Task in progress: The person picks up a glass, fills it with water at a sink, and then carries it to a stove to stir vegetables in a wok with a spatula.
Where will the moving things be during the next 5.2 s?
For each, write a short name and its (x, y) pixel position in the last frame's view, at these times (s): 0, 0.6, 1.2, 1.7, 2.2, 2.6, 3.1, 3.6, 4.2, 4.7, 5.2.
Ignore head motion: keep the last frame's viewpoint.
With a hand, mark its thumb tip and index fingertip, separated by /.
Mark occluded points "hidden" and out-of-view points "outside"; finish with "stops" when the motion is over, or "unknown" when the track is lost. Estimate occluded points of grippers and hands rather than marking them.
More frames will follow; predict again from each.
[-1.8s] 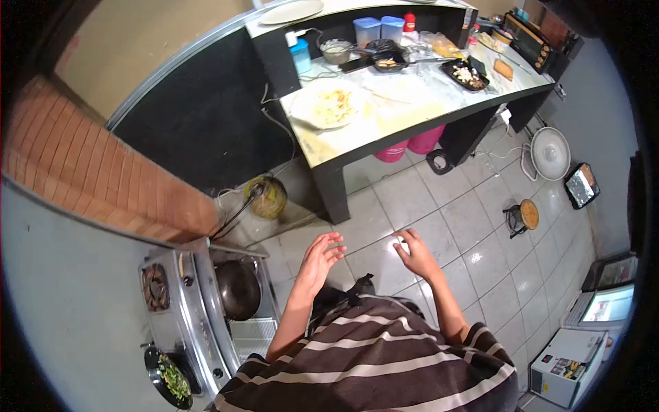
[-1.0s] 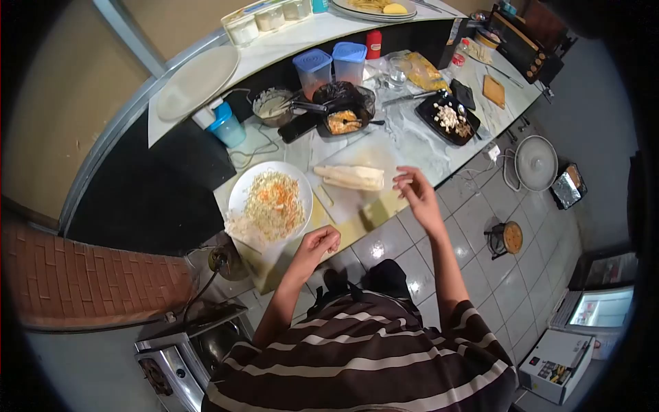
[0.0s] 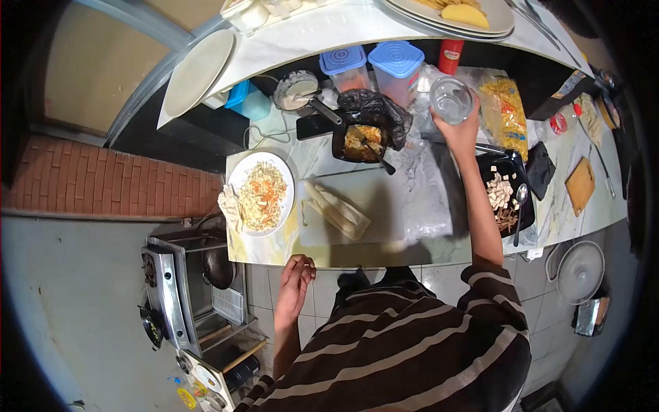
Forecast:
clear drinking glass: (451, 101) (231, 348) outside outside outside outside outside outside outside outside outside
left hand: (301, 262)/(309, 262) (246, 375)/(250, 372) outside outside outside outside outside outside outside outside outside
right hand: (433, 112)/(465, 87) (236, 351)/(216, 330) outside outside outside outside outside outside outside outside outside

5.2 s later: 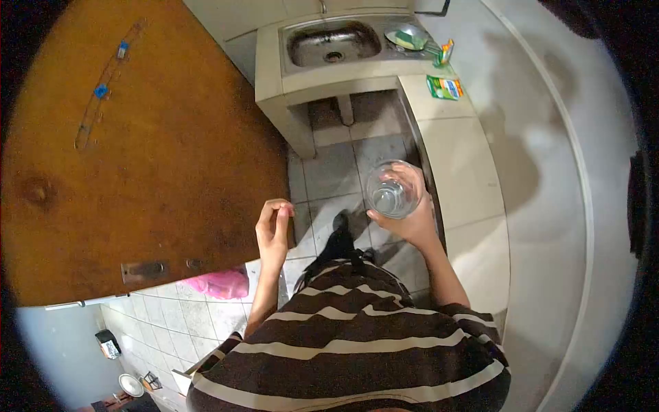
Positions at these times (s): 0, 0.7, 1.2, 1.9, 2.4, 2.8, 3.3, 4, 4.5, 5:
clear drinking glass: (393, 191) (350, 39) (331, 29) (325, 27) (323, 26) (324, 25) (324, 25) (324, 25) (324, 25) (326, 31)
left hand: (286, 209)/(291, 209) (296, 23)/(298, 24) outside outside outside outside outside outside outside outside
right hand: (372, 215)/(396, 165) (338, 48)/(347, 32) (327, 35)/(333, 25) (324, 32)/(329, 22) (322, 33)/(327, 21) (322, 31)/(328, 19) (322, 31)/(328, 20) (323, 31)/(328, 19) (323, 30)/(328, 20) (325, 38)/(330, 26)

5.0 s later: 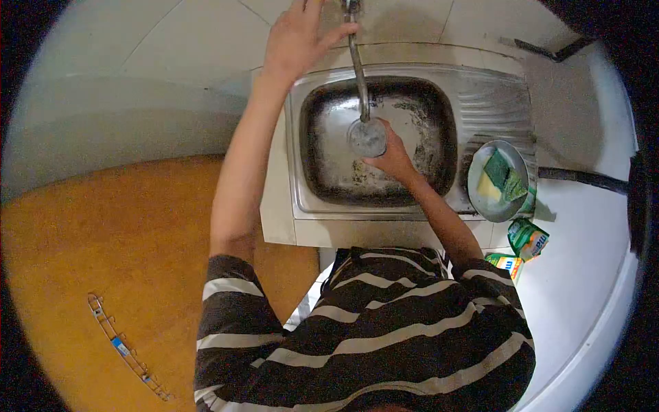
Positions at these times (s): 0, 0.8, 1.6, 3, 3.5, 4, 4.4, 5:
clear drinking glass: (367, 138) (239, 333) outside outside outside (192, 400) (180, 383) (173, 375)
left hand: (345, 29)/outside (272, 295)/(260, 286) (302, 404)/(299, 399) outside outside/(258, 411) (215, 392)/(220, 392) (195, 375)/(198, 374) (193, 373)/(193, 370)
right hand: (364, 158)/(376, 121) (282, 303)/(258, 265) (288, 411)/(258, 407) outside outside (205, 390)/(195, 387) (190, 373)/(182, 371) (180, 365)/(177, 367)

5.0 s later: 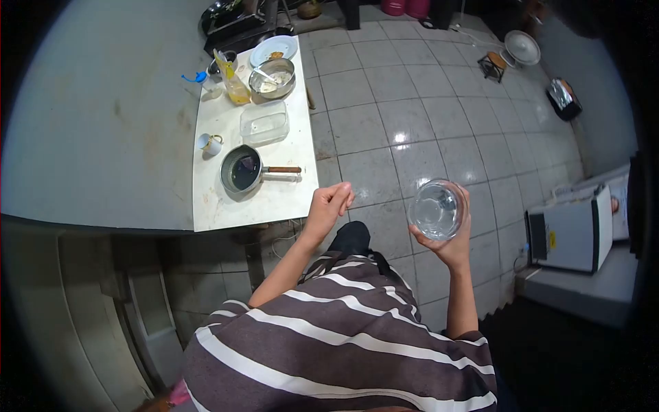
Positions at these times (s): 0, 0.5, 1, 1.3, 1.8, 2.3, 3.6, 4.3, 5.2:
clear drinking glass: (438, 210) (419, 59) outside outside (252, 21) (236, 62) stops
metal spatula: hidden hidden hidden hidden outside outside outside outside (228, 0)
left hand: (349, 186)/(348, 209) (348, 65)/(351, 83) (314, 22)/(327, 26) (294, 28)/(301, 30) (262, 35)/(270, 35) (266, 36)/(270, 36) (247, 13)/(252, 12) outside (226, 5)/(218, 8)
right hand: (411, 229)/(444, 186) (405, 75)/(413, 48) (356, 2)/outside (314, 0)/outside (259, 25)/(244, 21) (244, 62)/(228, 63) (267, 7)/(263, 14) outside outside

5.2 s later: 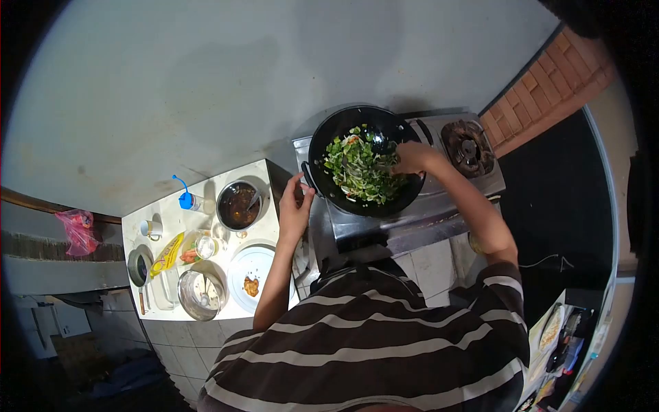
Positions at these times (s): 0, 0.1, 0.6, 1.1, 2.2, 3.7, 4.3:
metal spatula: (379, 163) (381, 162) (380, 117) (372, 132) (341, 128) (389, 145) (380, 146)
right hand: (394, 171)/(404, 161) (397, 170)/(408, 163) (413, 120)/(409, 115) (397, 124)/(385, 118) (373, 118)/(370, 116) (421, 163)/(405, 146) (418, 163)/(399, 149)

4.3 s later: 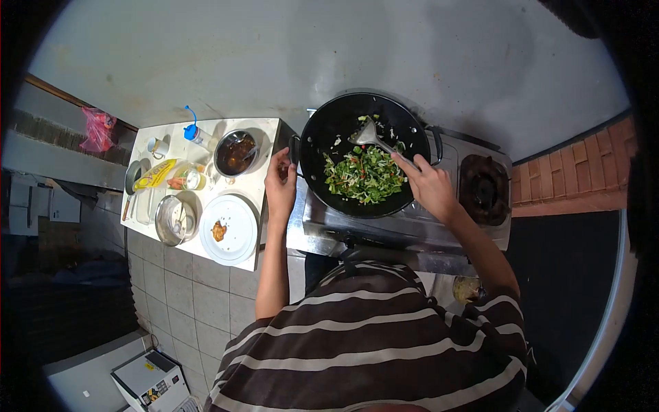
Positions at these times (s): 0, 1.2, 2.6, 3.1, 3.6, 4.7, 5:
metal spatula: (379, 143) (395, 102) (367, 174) (400, 178) (400, 181) (351, 196) (354, 158)
right hand: (414, 179)/(396, 154) (421, 129)/(414, 114) (387, 181)/(390, 180) (436, 187)/(425, 177) (418, 169)/(419, 164) (381, 197)/(367, 196) (379, 158)/(366, 161)

